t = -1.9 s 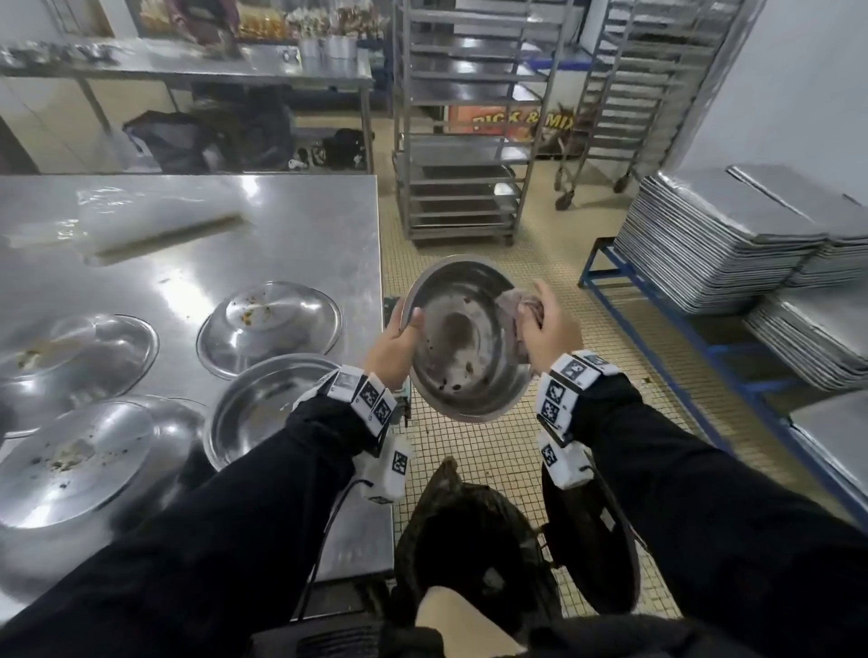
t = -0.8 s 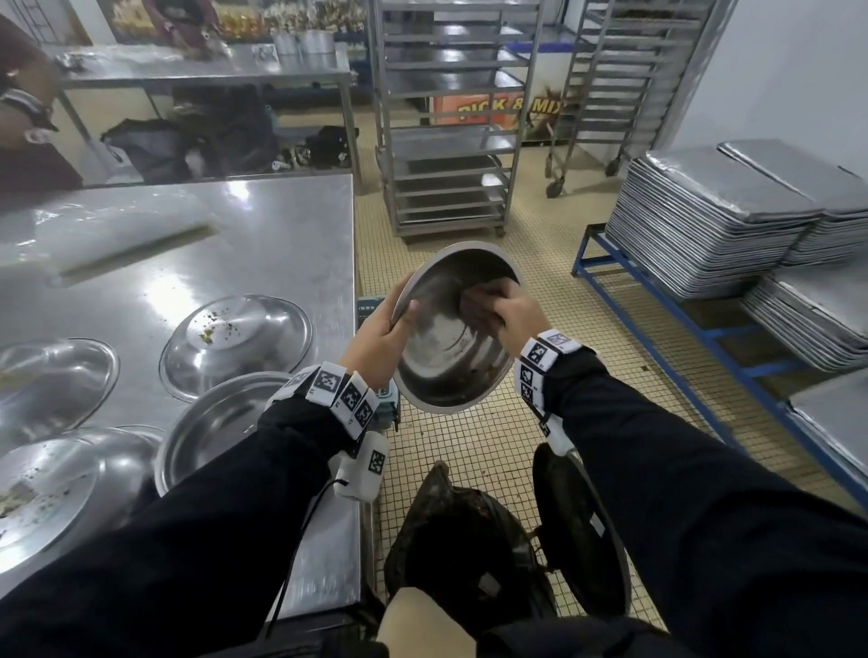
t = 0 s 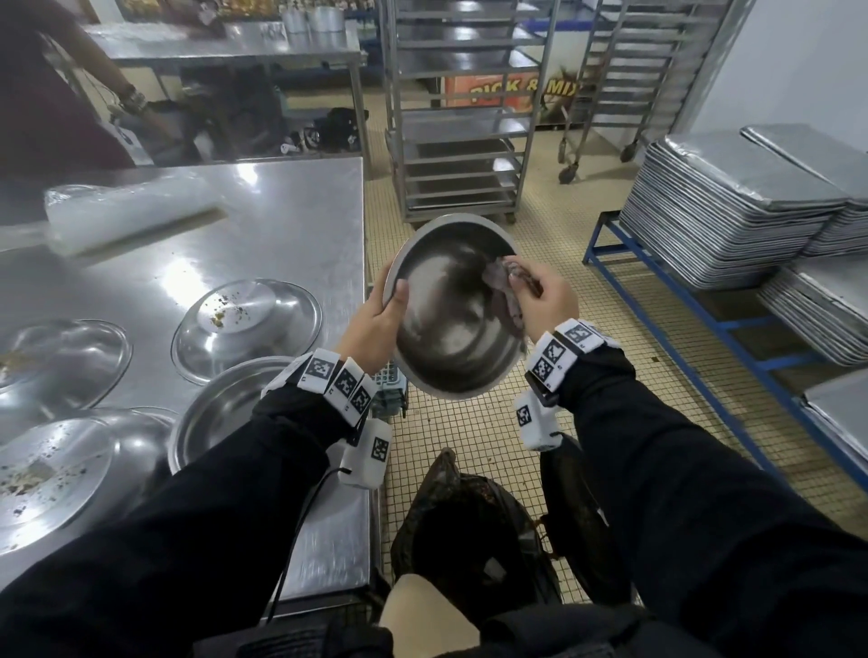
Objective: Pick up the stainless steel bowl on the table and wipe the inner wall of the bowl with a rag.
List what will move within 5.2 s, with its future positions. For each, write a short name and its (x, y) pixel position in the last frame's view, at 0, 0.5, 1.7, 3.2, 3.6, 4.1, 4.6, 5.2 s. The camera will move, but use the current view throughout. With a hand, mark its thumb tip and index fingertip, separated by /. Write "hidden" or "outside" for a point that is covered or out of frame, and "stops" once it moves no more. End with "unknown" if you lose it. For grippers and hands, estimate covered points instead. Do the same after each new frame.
stainless steel bowl: (454, 307) (463, 322) (427, 302) (439, 307) (413, 333) (428, 320) (430, 315) (443, 352)
grey-brown rag: (505, 285) (440, 323) (429, 355) (540, 331) (505, 330) (416, 371) (413, 366) (527, 308)
left hand: (406, 278)/(400, 255) (416, 276)/(414, 263) (373, 280)/(364, 253) (409, 364)/(369, 307) (364, 329)/(362, 307) (372, 296)/(373, 276) (375, 293)/(377, 271) (378, 309)/(396, 307)
right hand: (516, 275)/(510, 261) (441, 330)/(432, 318) (416, 379)/(405, 355) (526, 324)/(530, 318) (507, 322)/(513, 298) (419, 399)/(418, 393) (415, 390)/(403, 382) (517, 316)/(518, 322)

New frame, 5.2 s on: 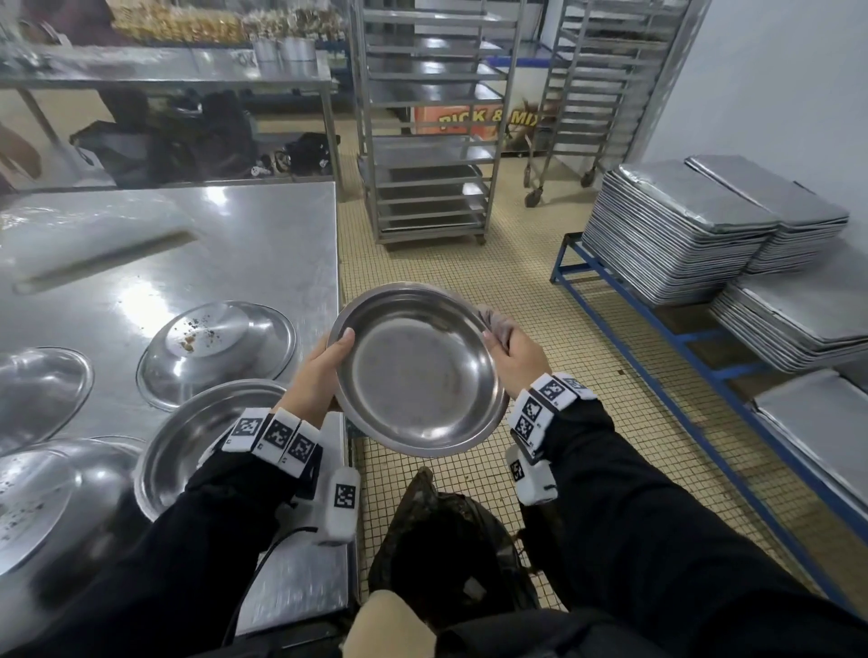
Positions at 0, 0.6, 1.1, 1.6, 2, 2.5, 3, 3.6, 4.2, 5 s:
stainless steel bowl: (418, 369) (388, 322) (395, 343) (383, 355) (394, 379) (390, 352) (414, 351) (401, 334) (389, 317) (388, 305)
grey-brown rag: (496, 326) (488, 349) (370, 386) (393, 398) (440, 306) (475, 327) (500, 313) (494, 313) (487, 308) (467, 339)
left hand: (354, 328)/(371, 326) (350, 338)/(342, 322) (334, 315)/(342, 308) (321, 325)/(337, 317) (332, 329)/(358, 362) (317, 329)/(347, 340) (346, 331)/(368, 335) (333, 333)/(357, 336) (319, 320)/(348, 320) (333, 332)/(354, 330)
right hand: (487, 333)/(488, 339) (481, 345)/(478, 347) (373, 425)/(366, 401) (390, 421)/(381, 403) (439, 340)/(438, 305) (462, 332)/(463, 314) (486, 317)/(485, 296) (480, 311)/(482, 300) (471, 306)/(481, 295) (461, 326)/(487, 313)

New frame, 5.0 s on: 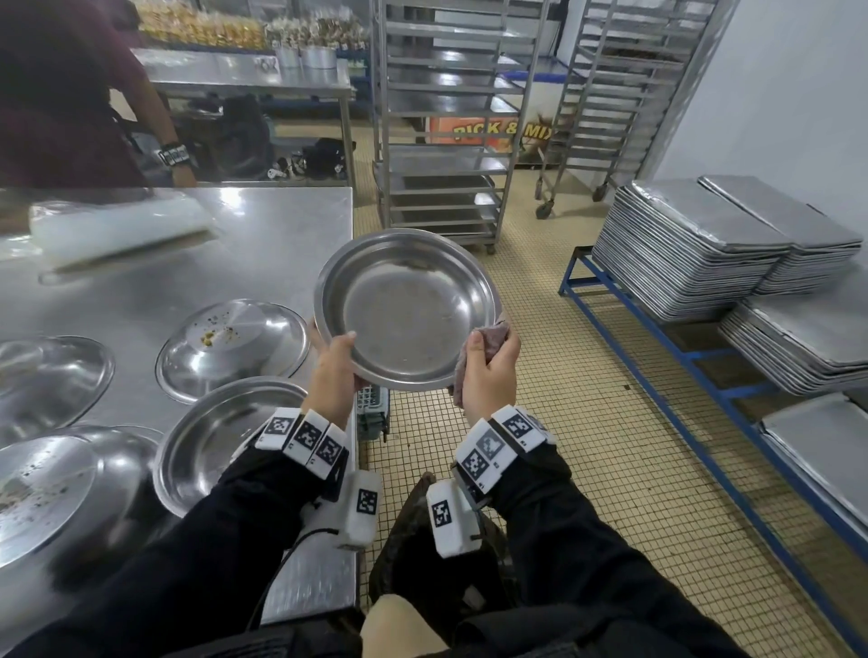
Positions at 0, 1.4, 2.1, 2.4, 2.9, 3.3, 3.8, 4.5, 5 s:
stainless steel bowl: (407, 309) (418, 319) (420, 348) (426, 361) (421, 355) (414, 351) (411, 377) (423, 379) (433, 418)
grey-brown rag: (483, 346) (486, 324) (467, 350) (459, 302) (430, 322) (484, 341) (454, 296) (494, 332) (466, 352)
left hand: (352, 333)/(373, 332) (384, 296)/(350, 287) (362, 321)/(382, 333) (370, 326)/(391, 336) (370, 326)/(388, 340) (358, 322)/(378, 334) (373, 332)/(386, 357) (369, 323)/(386, 342) (415, 371)/(417, 375)
right hand: (477, 333)/(503, 321) (483, 327)/(480, 314) (447, 379)/(462, 331) (434, 342)/(452, 298) (407, 358)/(423, 310) (468, 362)/(486, 325) (447, 311)/(448, 299) (497, 341)/(490, 331) (461, 356)/(461, 355)

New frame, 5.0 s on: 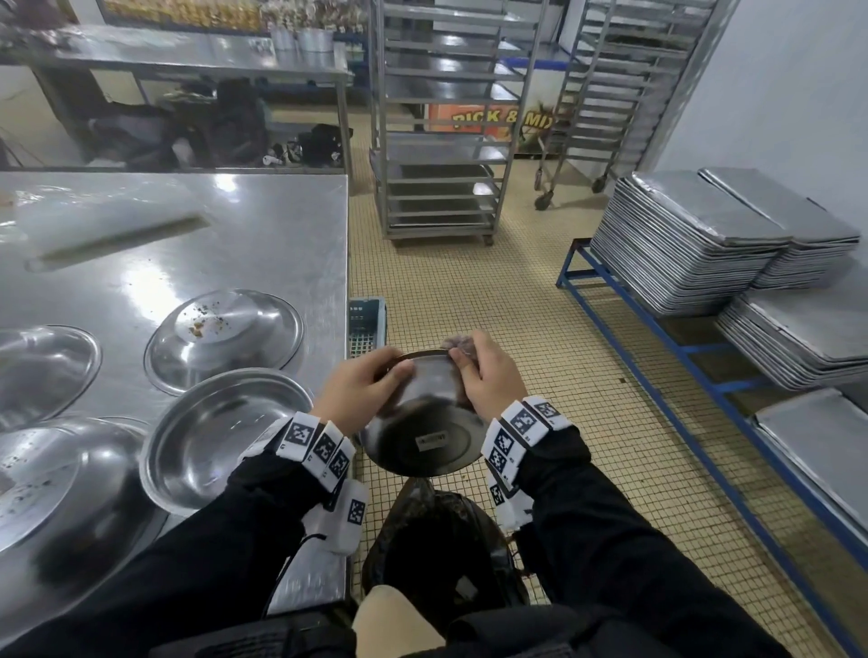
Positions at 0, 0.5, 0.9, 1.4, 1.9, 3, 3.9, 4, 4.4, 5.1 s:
stainless steel bowl: (425, 412) (404, 401) (410, 372) (425, 377) (432, 405) (418, 372) (429, 407) (422, 406) (425, 373) (439, 357)
grey-brown rag: (460, 346) (442, 330) (470, 332) (505, 357) (486, 334) (485, 311) (467, 324) (453, 333) (488, 381) (499, 385)
left hand: (407, 364)/(410, 369) (389, 332)/(387, 361) (379, 315)/(380, 349) (362, 317)/(373, 345) (400, 353)/(406, 354) (369, 317)/(377, 348) (408, 335)/(403, 357) (401, 334)/(396, 361) (370, 317)/(375, 349) (387, 315)/(387, 352)
right hand: (454, 350)/(455, 348) (434, 357)/(441, 326) (456, 355)/(465, 320) (516, 351)/(501, 341) (480, 334)/(480, 338) (494, 321)/(487, 304) (470, 338)/(476, 308) (455, 351)/(461, 313) (504, 361)/(500, 346) (530, 343)/(484, 362)

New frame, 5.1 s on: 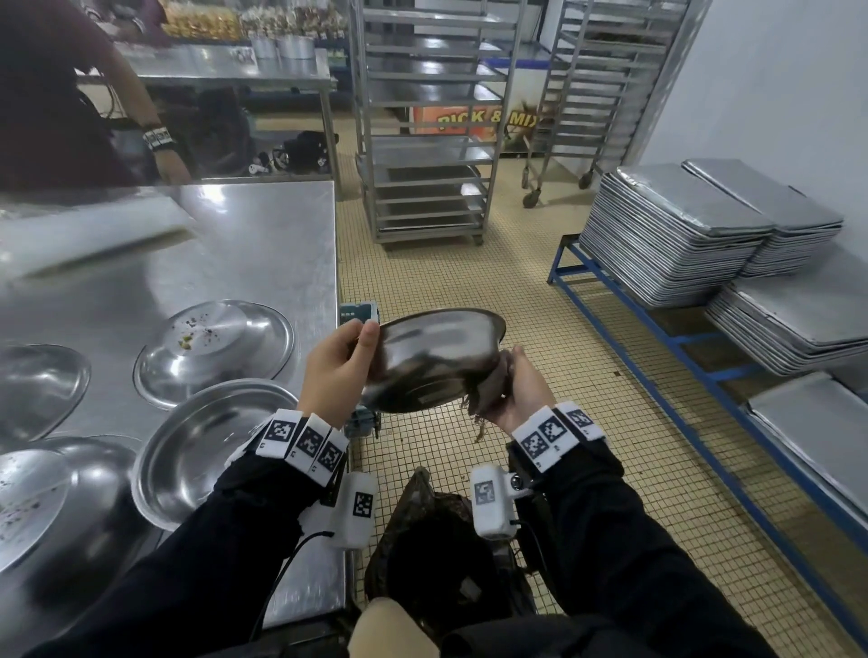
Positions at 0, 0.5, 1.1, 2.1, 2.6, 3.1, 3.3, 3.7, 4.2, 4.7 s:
stainless steel bowl: (430, 360) (420, 345) (259, 304) (77, 299) (101, 306) stops
grey-brown rag: (491, 385) (481, 411) (340, 369) (177, 334) (124, 311) (58, 282) (30, 270) outside outside outside
left hand: (375, 321)/(377, 358) (354, 357)/(342, 327) (181, 331)/(161, 305) (3, 334)/outside (43, 334)/(27, 345) (7, 330)/outside outside outside outside outside
right hand: (520, 341)/(476, 363) (479, 382)/(473, 372) (330, 306)/(346, 325) (145, 293)/(169, 282) (165, 296)/(181, 286) (124, 260)/(134, 262) (22, 269)/(16, 240) outside outside outside

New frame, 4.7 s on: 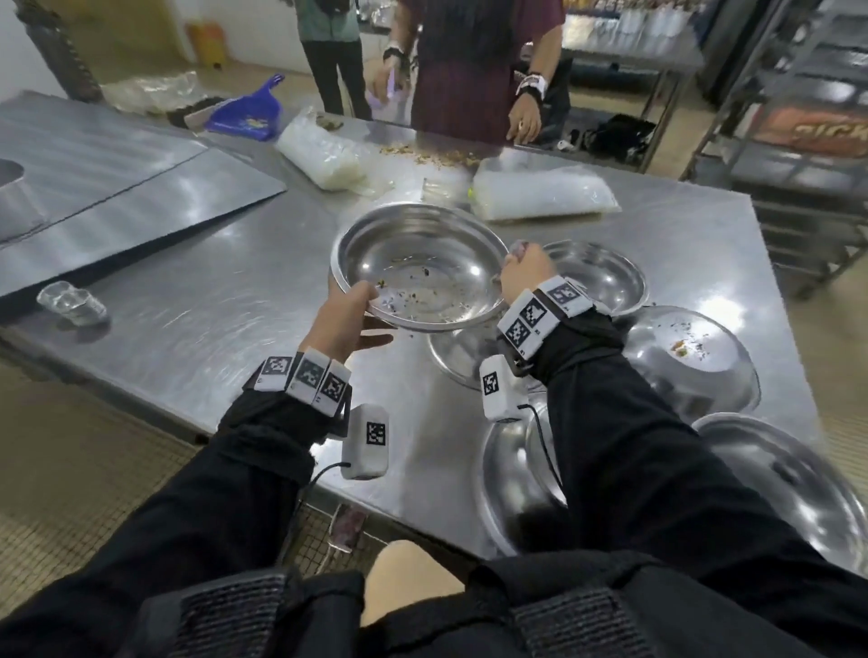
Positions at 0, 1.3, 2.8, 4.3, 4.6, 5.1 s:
stainless steel bowl: (422, 266) outside outside outside outside outside
grey-brown rag: (517, 252) outside outside outside outside outside
left hand: (373, 295)/(366, 272) outside outside outside outside outside
right hand: (518, 255)/(518, 255) outside outside outside outside outside

